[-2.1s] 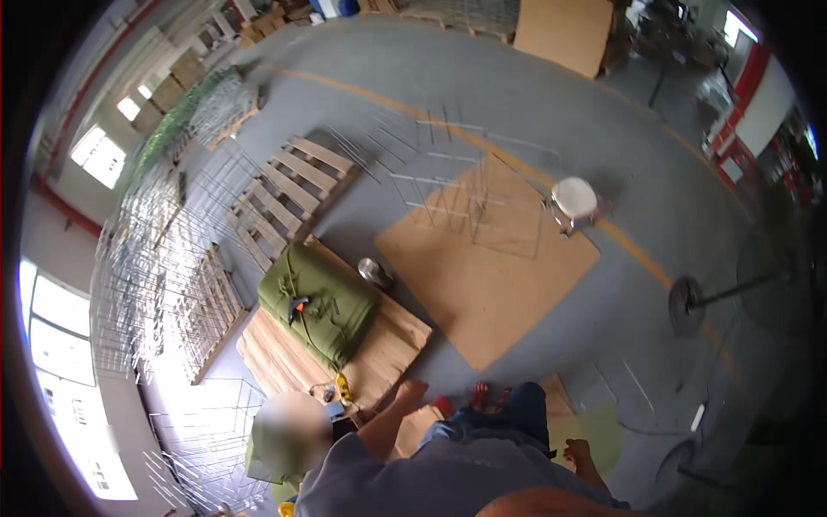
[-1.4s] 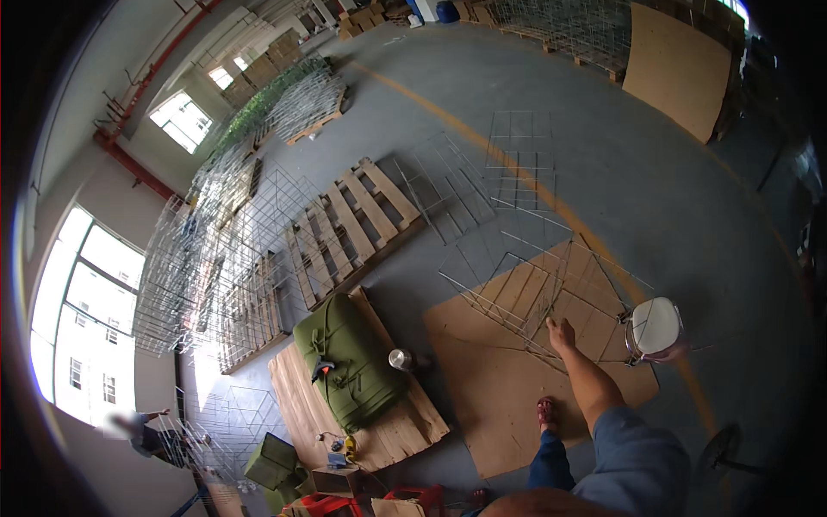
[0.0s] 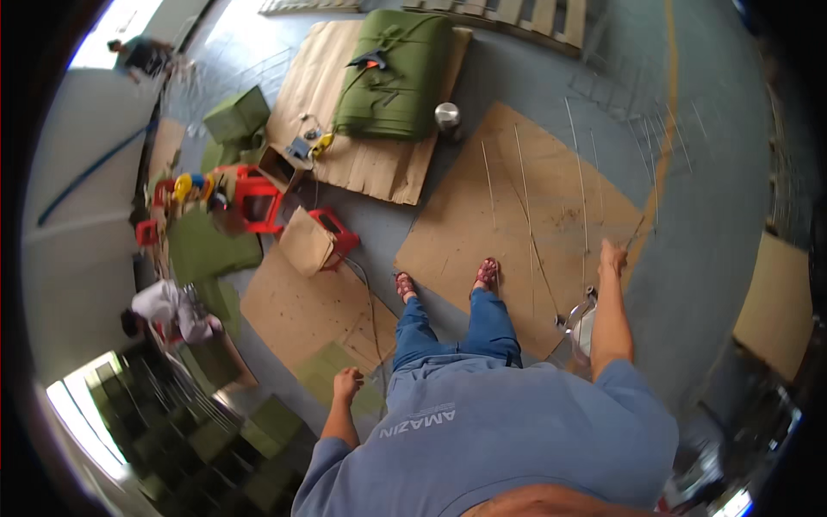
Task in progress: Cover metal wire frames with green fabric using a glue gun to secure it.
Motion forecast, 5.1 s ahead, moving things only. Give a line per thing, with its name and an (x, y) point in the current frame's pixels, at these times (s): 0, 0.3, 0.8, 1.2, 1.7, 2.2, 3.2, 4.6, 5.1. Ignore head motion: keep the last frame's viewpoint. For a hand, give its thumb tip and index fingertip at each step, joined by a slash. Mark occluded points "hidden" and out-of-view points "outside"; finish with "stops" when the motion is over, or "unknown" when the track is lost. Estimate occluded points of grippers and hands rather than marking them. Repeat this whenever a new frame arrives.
metal wire frame: (562, 200) (510, 228) (407, 304) (388, 308) (402, 293) (406, 277) stops
metal wire frame: (607, 80) (607, 80) (607, 80) (607, 80) (607, 80) (607, 80) (607, 80) (569, 104) (554, 111)
metal wire frame: (672, 140) (672, 140) (672, 140) (672, 140) (672, 140) (672, 140) (672, 140) (645, 80) (645, 65)
left hand: (355, 375)/(359, 378) (388, 365)/(392, 364) (387, 401)/(396, 397) (424, 391)/(433, 385) (440, 380)/(441, 381) (507, 269)/(506, 272) (639, 91)/(633, 90) (616, 99)/(594, 99) (606, 94)/(605, 106)
right hand: (599, 240)/(613, 246) (557, 273)/(572, 260) (420, 329)/(406, 306) (384, 325)/(364, 316) (444, 307)/(435, 294) (677, 214)/(679, 211) (701, 158)/(703, 162) (690, 115)/(683, 108) (679, 52)/(685, 63)

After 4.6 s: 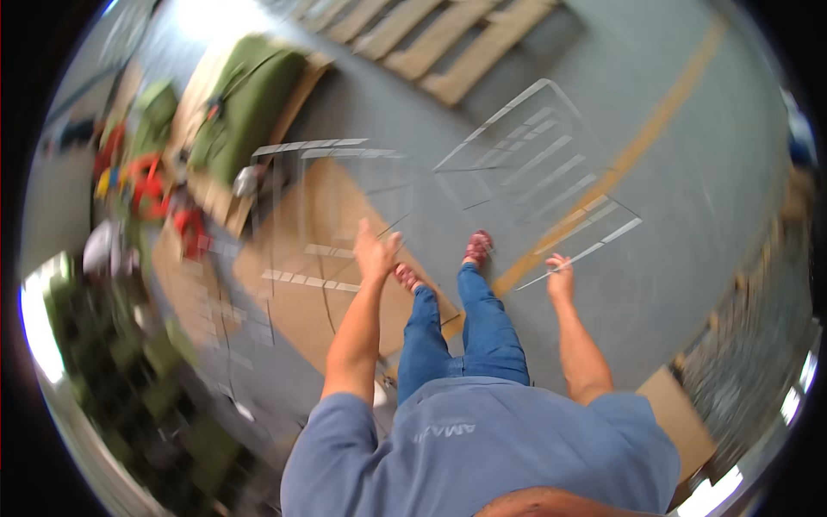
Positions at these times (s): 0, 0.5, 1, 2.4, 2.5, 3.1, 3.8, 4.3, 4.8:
metal wire frame: (329, 220) (299, 232) (278, 371) (229, 350) stops
metal wire frame: (540, 181) (484, 195) (345, 289) (272, 279) stops
left hand: (390, 232)/(362, 222) (345, 239)/(356, 243) (300, 351)/(304, 353) (276, 336)/(270, 337) (282, 332)/(277, 333) (264, 207)/(267, 206) (233, 94)/(238, 100) (286, 169)/(293, 174) (232, 125)/(245, 134)
right hand: (550, 273)/(545, 259) (545, 206)/(546, 229) (353, 299)/(391, 318) (254, 302)/(264, 297) (271, 265)/(282, 257) (423, 39)/(466, 24) outside outside unknown

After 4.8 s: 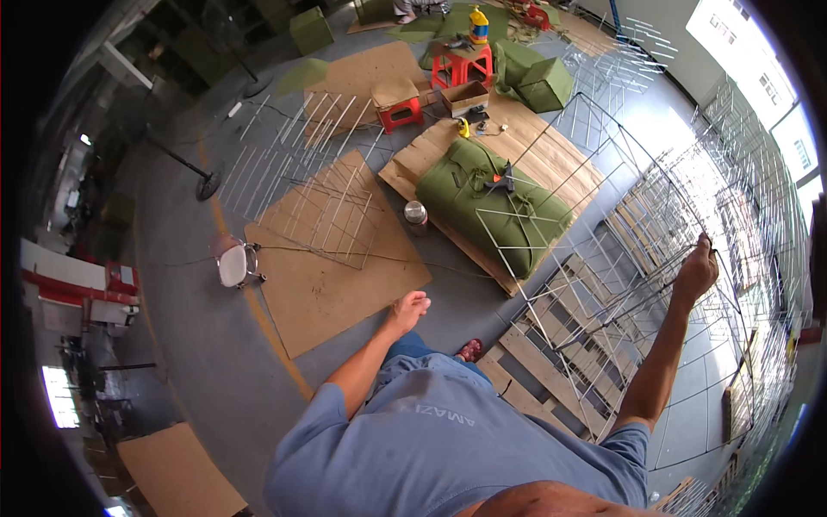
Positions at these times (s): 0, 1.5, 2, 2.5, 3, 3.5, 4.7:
large metal wire frame: (614, 252) (276, 128) (292, 137) (281, 129) stops
large metal wire frame: (600, 329) (600, 329) (600, 329) (600, 329) (600, 329) (600, 329) (574, 317)
left hand: (427, 300)/(424, 297) (251, 177)/(262, 185) (267, 213)/(275, 219) (279, 244)/(274, 249) (330, 279)/(326, 281) (369, 241)/(368, 244) (402, 308)/(402, 311)
right hand: (705, 240)/(692, 247) (219, 147)/(227, 154) (246, 183)/(256, 178) (422, 314)/(428, 325) (491, 381)/(487, 389) (581, 387)/(583, 396) (618, 367)/(611, 373)

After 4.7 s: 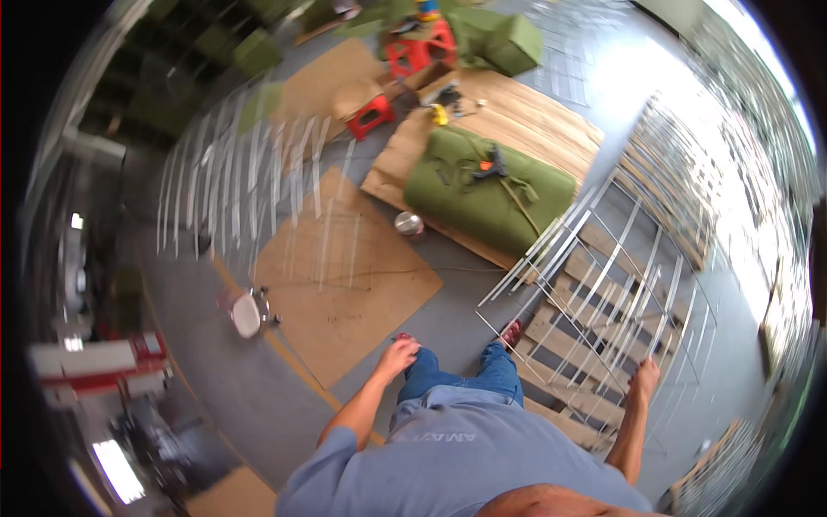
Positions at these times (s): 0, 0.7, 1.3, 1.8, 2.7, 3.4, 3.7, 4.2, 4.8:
large metal wire frame: (601, 304) (348, 166) (151, 201) (173, 191) (212, 203) stops
left hand: (415, 343)/(417, 343) (224, 342)/(244, 303) (128, 307)/(140, 284) (125, 266)/(138, 256) (146, 292)/(151, 285) (143, 354)/(142, 351) (151, 373)/(152, 371) (138, 387)/(138, 376) (114, 318)/(115, 311)
right hand: (653, 357)/(645, 365) (200, 111)/(248, 146) (109, 153)/(113, 157) (116, 178)/(115, 180) (99, 271)/(100, 263) (133, 338)/(144, 354) (138, 363)/(150, 376) (143, 395)/(139, 389) (116, 311)/(123, 316)

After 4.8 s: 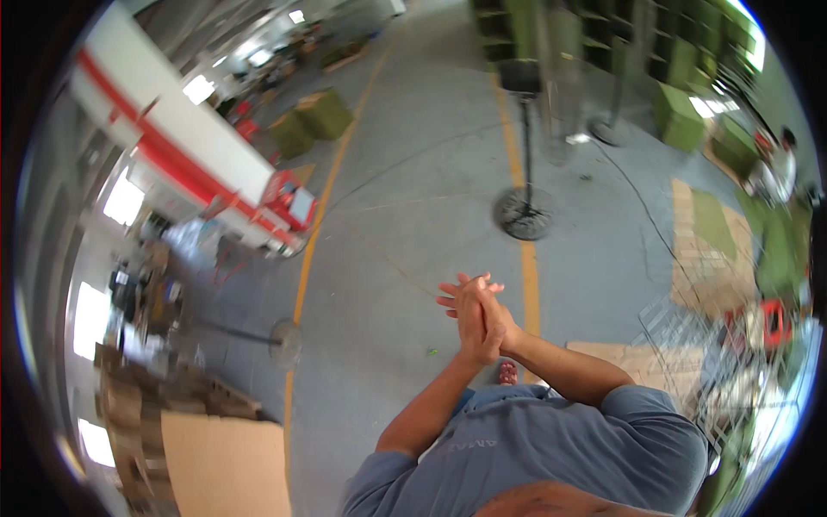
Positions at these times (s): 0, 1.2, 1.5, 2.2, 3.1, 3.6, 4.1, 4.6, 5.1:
left hand: (496, 315)/(485, 280) (646, 133)/(654, 138) (667, 119)/(681, 128) (679, 100)/(682, 102) (723, 85)/(728, 97) (766, 113)/(773, 124) (794, 155)/(798, 166) unknown
right hand: (485, 279)/(455, 283) (648, 143)/(637, 151) (680, 131)/(675, 137) (680, 92)/(675, 91) (721, 84)/(726, 92) (764, 114)/(769, 125) (793, 154)/(793, 166) unknown

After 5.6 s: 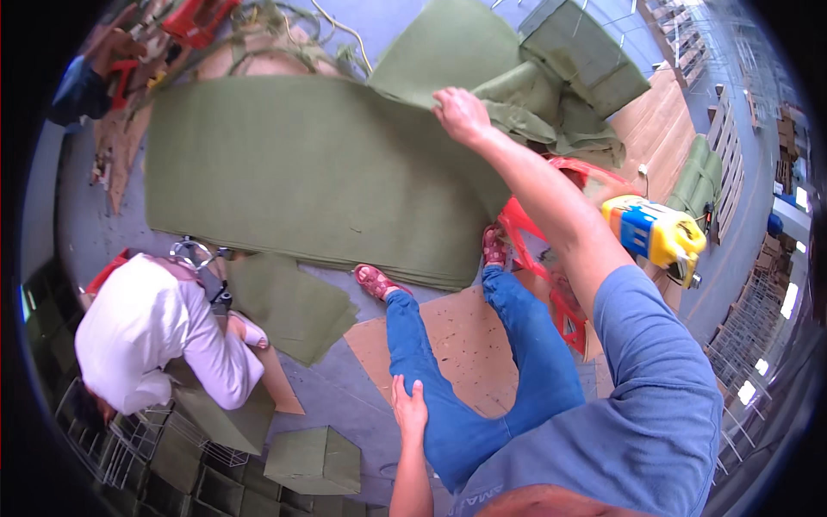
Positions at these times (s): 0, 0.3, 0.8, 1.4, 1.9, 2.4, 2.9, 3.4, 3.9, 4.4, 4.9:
stack of green fabric pieces: (446, 54) (446, 54) (446, 54) (446, 54) (451, 59) (482, 24) (421, 199) (579, 467) (606, 498) outside (540, 510)
left hand: (416, 385)/(402, 379) (410, 381)/(397, 375) (405, 379)/(393, 371) (409, 373)/(396, 367) (410, 373)/(397, 367) (417, 367)/(405, 362) (260, 377)/(313, 325) (461, 466)/(483, 446) (658, 469)/(650, 469) (586, 478)/(577, 479) (573, 479)/(566, 474)
right hand: (434, 108)/(438, 99) (429, 102)/(429, 93) (430, 106)/(434, 82) (411, 100)/(418, 78) (425, 89)/(428, 89) (477, 12)/(480, 17) (804, 294)/(806, 272) (613, 502)/(621, 489) outside outside outside

